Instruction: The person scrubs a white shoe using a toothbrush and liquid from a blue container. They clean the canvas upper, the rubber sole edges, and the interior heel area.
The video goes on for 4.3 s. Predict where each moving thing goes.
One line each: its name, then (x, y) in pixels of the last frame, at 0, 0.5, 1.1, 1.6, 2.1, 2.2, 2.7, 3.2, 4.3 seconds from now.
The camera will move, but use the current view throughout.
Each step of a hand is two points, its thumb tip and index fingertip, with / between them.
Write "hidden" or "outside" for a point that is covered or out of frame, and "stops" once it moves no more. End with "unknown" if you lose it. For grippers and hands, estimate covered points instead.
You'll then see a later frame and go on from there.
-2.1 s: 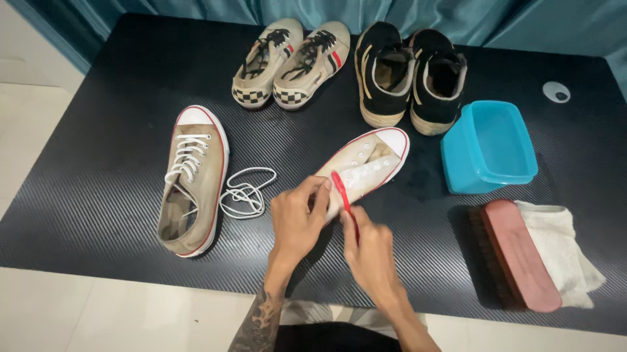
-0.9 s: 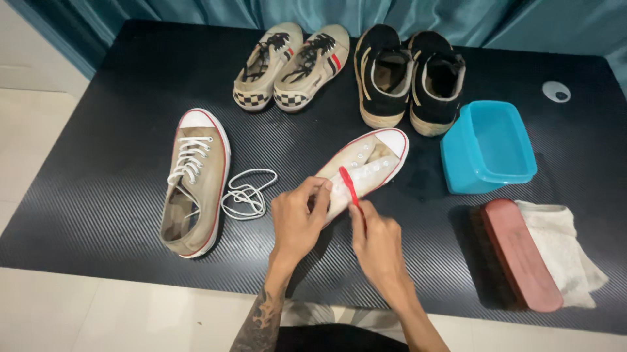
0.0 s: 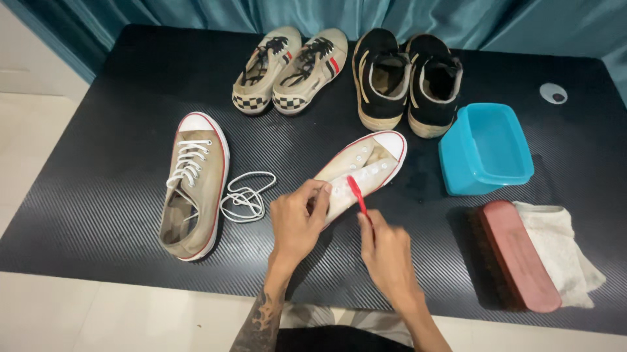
red toothbrush: (363, 207) (367, 215) (375, 193) (379, 189) (384, 195) (386, 206) (397, 189) (405, 184) (402, 185)
right hand: (361, 220)/(361, 224) (366, 231)/(366, 233) (374, 203)/(372, 205) (381, 197)/(378, 202) (384, 203)/(383, 208) (387, 216)/(385, 220) (395, 199)/(396, 205) (404, 194)/(404, 199) (401, 194)/(401, 197)

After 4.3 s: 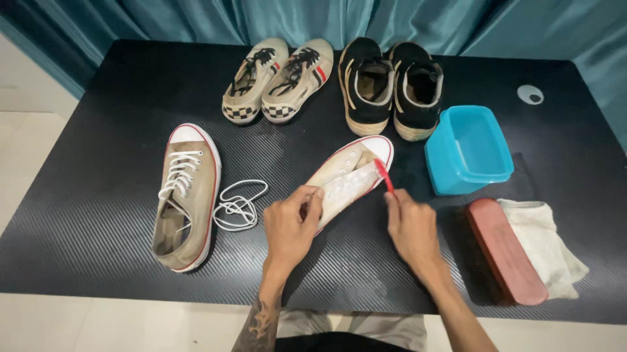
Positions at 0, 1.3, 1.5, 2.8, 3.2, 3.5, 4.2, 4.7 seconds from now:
red toothbrush: (390, 187) (372, 203) (372, 203) (471, 160) (468, 156) (445, 172) (395, 172) (394, 170)
left hand: (318, 195)/(321, 196) (316, 193)/(317, 196) (315, 192)/(316, 196) (320, 194)/(320, 198) (322, 196)/(320, 201) (317, 187)/(314, 202) (308, 181)/(309, 194) (309, 179)/(310, 193)
right hand: (389, 196)/(389, 199) (371, 213)/(370, 218) (371, 217)/(370, 222) (475, 164)/(478, 159) (475, 154)/(480, 152) (447, 184)/(449, 186) (396, 181)/(395, 179) (394, 181)/(394, 179)

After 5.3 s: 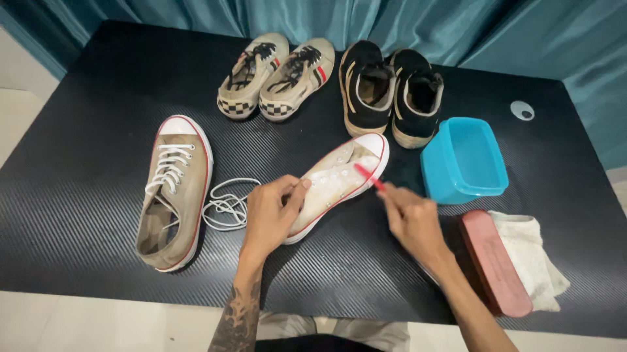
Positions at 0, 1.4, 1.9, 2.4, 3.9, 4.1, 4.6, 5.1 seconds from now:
red toothbrush: (379, 186) (378, 187) (370, 196) (361, 199) (347, 204) (355, 195) (354, 196) (350, 199)
right hand: (382, 195)/(378, 192) (378, 201)/(375, 200) (373, 209)/(371, 209) (364, 210)/(363, 212) (351, 215)/(350, 222) (358, 204)/(356, 204) (356, 204)/(355, 201) (352, 208)/(350, 208)

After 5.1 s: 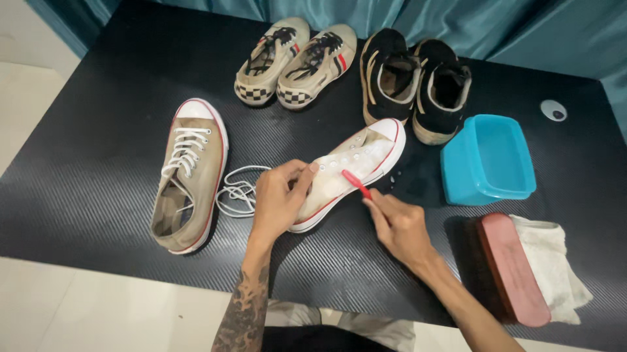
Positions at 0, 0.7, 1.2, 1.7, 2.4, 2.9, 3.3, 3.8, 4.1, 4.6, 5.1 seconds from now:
red toothbrush: (366, 193) (346, 204) (340, 210) (342, 212) (352, 205) (373, 184) (386, 175) (391, 173) (403, 164) (398, 167) (378, 172)
right hand: (368, 202)/(366, 202) (351, 212)/(348, 213) (345, 218)/(342, 221) (349, 217)/(346, 223) (357, 213)/(352, 209) (376, 194)/(375, 197) (388, 187)/(384, 186) (395, 184)/(390, 182) (406, 178)/(408, 180) (403, 182)/(401, 177) (377, 188)/(372, 184)

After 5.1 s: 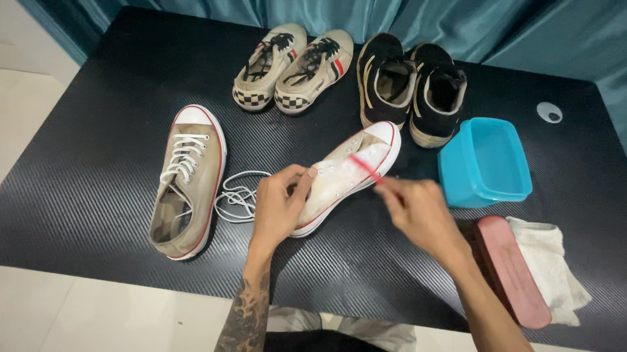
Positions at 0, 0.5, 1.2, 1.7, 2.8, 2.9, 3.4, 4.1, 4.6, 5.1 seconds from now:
red toothbrush: (376, 177) (357, 190) (376, 176) (400, 166) (411, 173) (389, 187) (377, 184) (359, 191) (379, 182) (368, 198)
left hand: (313, 173)/(317, 182) (315, 174)/(319, 183) (316, 175)/(320, 185) (315, 175)/(320, 184) (314, 174)/(318, 183) (314, 174)/(318, 183) (314, 176)/(320, 184) (317, 180)/(322, 186) (321, 181)/(324, 190) (328, 189)/(328, 197)
right hand: (375, 193)/(371, 189) (359, 201)/(352, 201) (377, 188)/(375, 191) (401, 179)/(401, 176) (411, 184)/(413, 187) (392, 200)/(389, 195) (376, 199)/(371, 195) (356, 205)/(351, 202) (378, 193)/(374, 189) (366, 208)/(365, 209)

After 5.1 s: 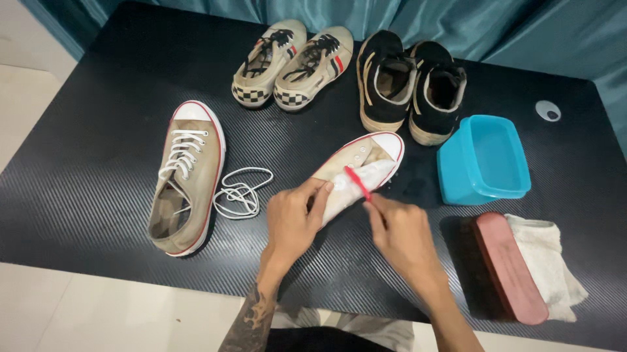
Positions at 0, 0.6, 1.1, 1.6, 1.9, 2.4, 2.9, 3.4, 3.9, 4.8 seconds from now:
red toothbrush: (367, 195) (380, 198) (372, 196) (372, 198) (391, 190) (359, 200) (370, 197) (391, 191) (402, 185) (384, 192)
right hand: (366, 205)/(364, 205) (376, 209)/(377, 204) (368, 206)/(367, 201) (369, 209)/(368, 200) (388, 201)/(390, 195) (357, 212)/(356, 204) (368, 211)/(367, 214) (391, 203)/(391, 199) (401, 197)/(402, 193) (384, 202)/(382, 200)

